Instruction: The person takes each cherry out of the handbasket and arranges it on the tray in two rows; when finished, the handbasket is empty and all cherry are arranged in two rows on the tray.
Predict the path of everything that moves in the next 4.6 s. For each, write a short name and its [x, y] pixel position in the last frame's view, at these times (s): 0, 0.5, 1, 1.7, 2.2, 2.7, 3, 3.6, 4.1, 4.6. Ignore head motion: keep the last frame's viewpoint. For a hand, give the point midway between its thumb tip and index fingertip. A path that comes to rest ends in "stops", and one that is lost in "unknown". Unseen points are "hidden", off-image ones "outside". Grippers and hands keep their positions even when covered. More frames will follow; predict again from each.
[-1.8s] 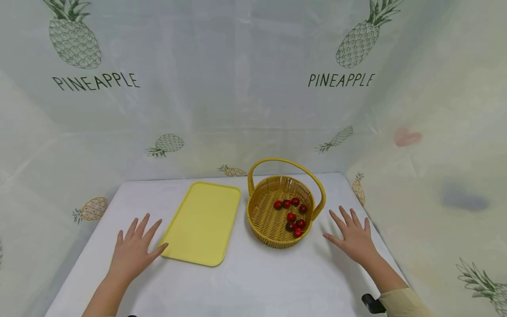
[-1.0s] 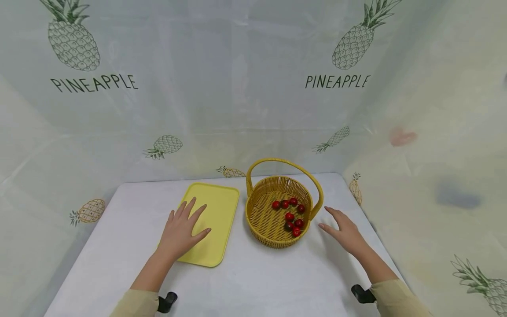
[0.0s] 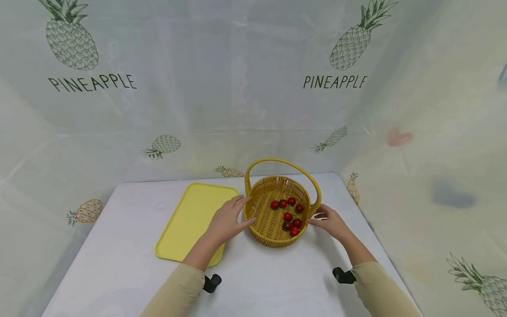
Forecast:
left hand: [253, 211] [270, 205] [276, 199] [278, 199] [279, 205] [279, 208] [278, 207] [283, 204] [284, 204] [275, 208]

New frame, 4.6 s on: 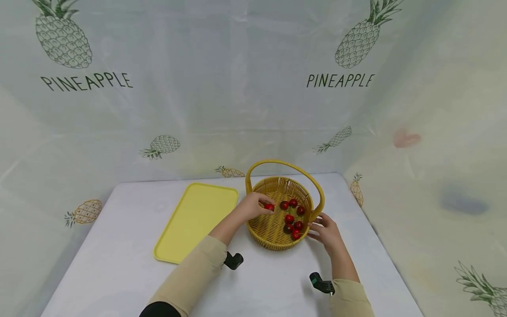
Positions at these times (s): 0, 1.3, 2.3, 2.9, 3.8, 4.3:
red cherry: [269, 208] [227, 204] [227, 195] [227, 199] stops
left hand: [276, 211] [231, 207] [228, 198] stops

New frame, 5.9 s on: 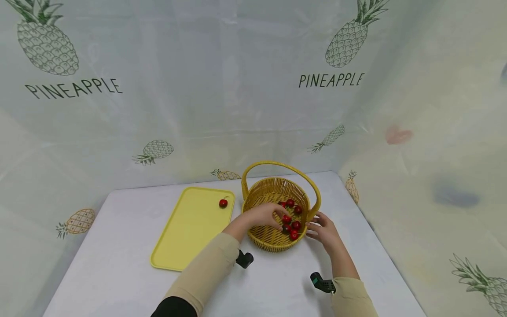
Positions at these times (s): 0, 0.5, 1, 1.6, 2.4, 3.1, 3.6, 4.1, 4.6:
red cherry: [294, 235] [294, 235] [294, 235] [293, 236] [291, 232] [271, 220] [249, 216] [227, 212] [214, 205]
left hand: [288, 227] [294, 233] [297, 236] [296, 241] [294, 239] [274, 226] [252, 220] [229, 216] [215, 208]

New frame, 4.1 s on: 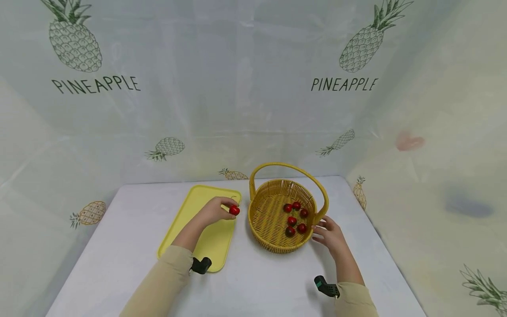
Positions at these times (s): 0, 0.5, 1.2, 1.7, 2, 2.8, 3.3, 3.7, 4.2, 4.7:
red cherry: [234, 210] [222, 204] [217, 199] stops
left hand: [237, 215] [223, 206] [219, 201] [219, 202] [219, 203] [218, 202] [218, 202] [221, 203] [240, 203] [265, 209]

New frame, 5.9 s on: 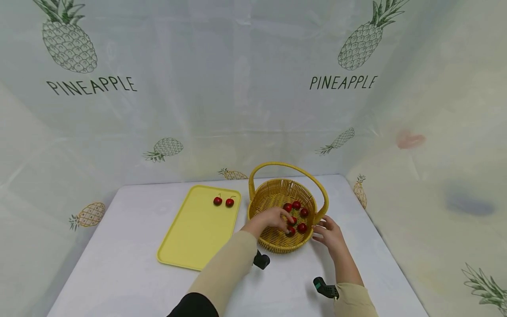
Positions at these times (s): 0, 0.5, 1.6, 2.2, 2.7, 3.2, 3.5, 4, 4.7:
dark red cherry: [291, 232] [290, 231] [288, 226] [274, 214] [259, 208] [240, 205] [229, 205] [213, 204] [206, 198]
left hand: [293, 231] [291, 234] [291, 231] [278, 217] [262, 212] [241, 209] [230, 209] [213, 207] [207, 200]

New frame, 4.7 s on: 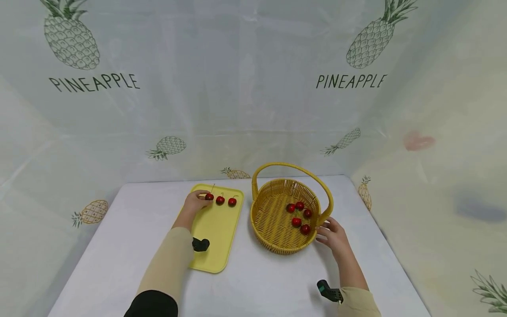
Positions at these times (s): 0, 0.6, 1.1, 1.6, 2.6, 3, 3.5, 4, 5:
left hand: [210, 199] [206, 200] [205, 200] [206, 200] [214, 198] [230, 202] [256, 210] [280, 218] [299, 219]

